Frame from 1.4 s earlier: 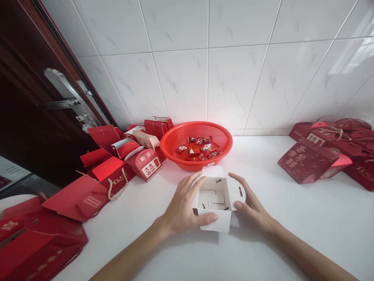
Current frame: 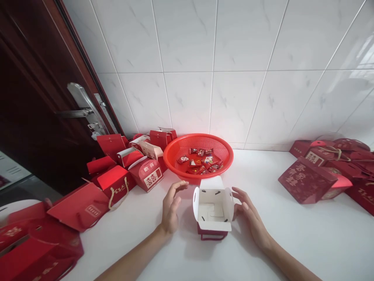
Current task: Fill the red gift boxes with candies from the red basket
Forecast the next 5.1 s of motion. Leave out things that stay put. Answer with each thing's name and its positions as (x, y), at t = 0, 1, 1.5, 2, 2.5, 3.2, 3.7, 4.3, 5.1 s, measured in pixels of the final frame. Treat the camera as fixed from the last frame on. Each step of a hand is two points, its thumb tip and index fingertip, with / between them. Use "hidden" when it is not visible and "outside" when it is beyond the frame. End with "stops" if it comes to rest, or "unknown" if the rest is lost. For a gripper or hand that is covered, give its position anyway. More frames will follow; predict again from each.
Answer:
left hand: (180, 195)/(186, 184) (190, 191)/(176, 201) (196, 194)/(183, 204) (198, 194)/(186, 205) (199, 194)/(187, 206) (197, 195)/(184, 207) (198, 194)/(183, 207) (199, 162)/(198, 167) (198, 157)/(199, 158)
right hand: (243, 200)/(231, 189) (234, 199)/(228, 193) (232, 198)/(227, 196) (231, 199)/(227, 197) (230, 199)/(226, 198) (228, 200)/(224, 199) (227, 203)/(224, 200) stops

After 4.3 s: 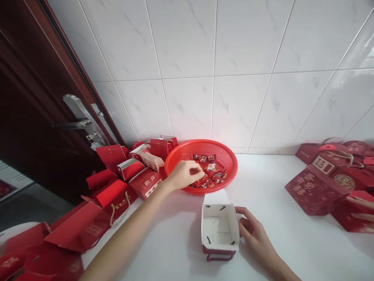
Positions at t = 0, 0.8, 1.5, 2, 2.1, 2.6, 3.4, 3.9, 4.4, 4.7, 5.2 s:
left hand: (202, 174)/(202, 179) (201, 165)/(201, 165) (211, 175)/(216, 169) (216, 182)/(221, 178) (213, 176)/(217, 176) (204, 160)/(211, 158) (203, 175)/(206, 169) (199, 173)/(197, 171) (201, 183)/(196, 179) (204, 175)/(202, 167) (202, 165)/(198, 162)

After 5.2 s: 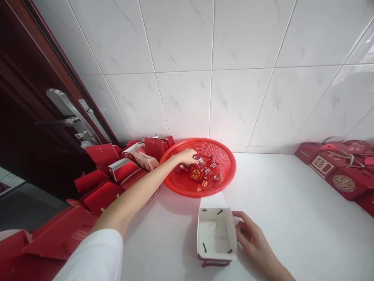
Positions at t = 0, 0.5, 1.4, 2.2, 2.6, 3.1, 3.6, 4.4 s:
bunch of small dark red wrapped candies: hidden hidden hidden (192, 151) (192, 153) (186, 158) (194, 154) (200, 154)
left hand: (198, 165)/(194, 162) (199, 177)/(196, 171) (206, 169)/(203, 169) (196, 150)/(188, 154) (194, 151)/(187, 155) (191, 166)/(182, 160) (196, 161)/(191, 159) (205, 162)/(202, 159)
right hand: (230, 224)/(228, 217) (230, 226)/(227, 220) (229, 226)/(226, 225) (230, 227)/(227, 226) (230, 226)/(227, 226) stops

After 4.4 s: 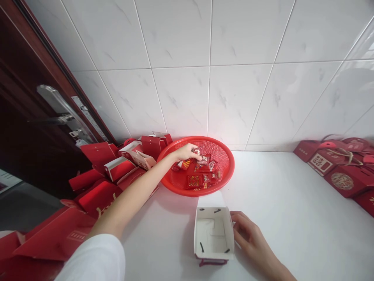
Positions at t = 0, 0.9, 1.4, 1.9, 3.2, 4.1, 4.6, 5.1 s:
bunch of small dark red wrapped candies: (198, 152) (214, 162) (214, 152) (210, 144) (209, 152) (207, 154) (210, 154) (215, 154)
left hand: (203, 161)/(200, 158) (221, 164)/(216, 160) (212, 143)/(209, 152) (204, 140)/(204, 147) (208, 148)/(205, 151) (200, 151)/(202, 144) (210, 146)/(206, 146) (208, 144)/(206, 148)
right hand: (228, 226)/(225, 228) (229, 176)/(228, 169) (219, 151)/(220, 152) (217, 147)/(215, 148) (213, 149)/(219, 151) (212, 151)/(213, 150) (211, 151)/(213, 149) (215, 147)/(217, 150)

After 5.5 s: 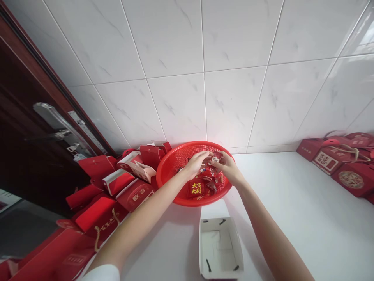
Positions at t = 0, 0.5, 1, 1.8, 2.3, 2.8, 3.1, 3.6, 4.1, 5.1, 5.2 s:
red and yellow candy packet: hidden (184, 172) (184, 172) (184, 172) (184, 172) (184, 172) (184, 172) (184, 172) (184, 172) (200, 161) (200, 160)
left hand: (211, 154)/(212, 156) (212, 192)/(219, 184) (210, 158)/(211, 151) (210, 159)/(208, 149) (210, 157)/(209, 154) (211, 157)/(211, 152) (213, 158)/(212, 152) (195, 152)/(194, 152) (191, 162)/(188, 163) (203, 160)/(197, 157) (204, 157)/(198, 155)
right hand: (210, 160)/(213, 157) (214, 158)/(217, 155) (214, 152)/(216, 153) (212, 159)/(213, 154) (212, 159)/(213, 156) (213, 155)/(210, 155) (207, 165)/(209, 157) (213, 158)/(214, 151) stops

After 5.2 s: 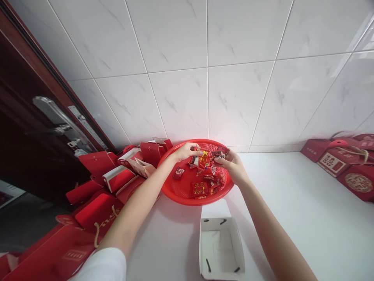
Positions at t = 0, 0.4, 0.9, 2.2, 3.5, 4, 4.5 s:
bunch of small dark red wrapped candies: (219, 155) (222, 152) (226, 148) (228, 151) stops
red and yellow candy packet: (203, 159) (208, 148) (210, 147) (219, 150) (216, 150) stops
left hand: (206, 156)/(200, 153) (209, 147)/(203, 144) (209, 146)/(205, 144) (198, 179)/(199, 179) (199, 168)/(206, 170) (194, 167)/(194, 165) (198, 168)/(201, 168)
right hand: (213, 157)/(216, 150) (216, 156)/(217, 149) (220, 152)/(218, 148) (223, 150)/(223, 150) stops

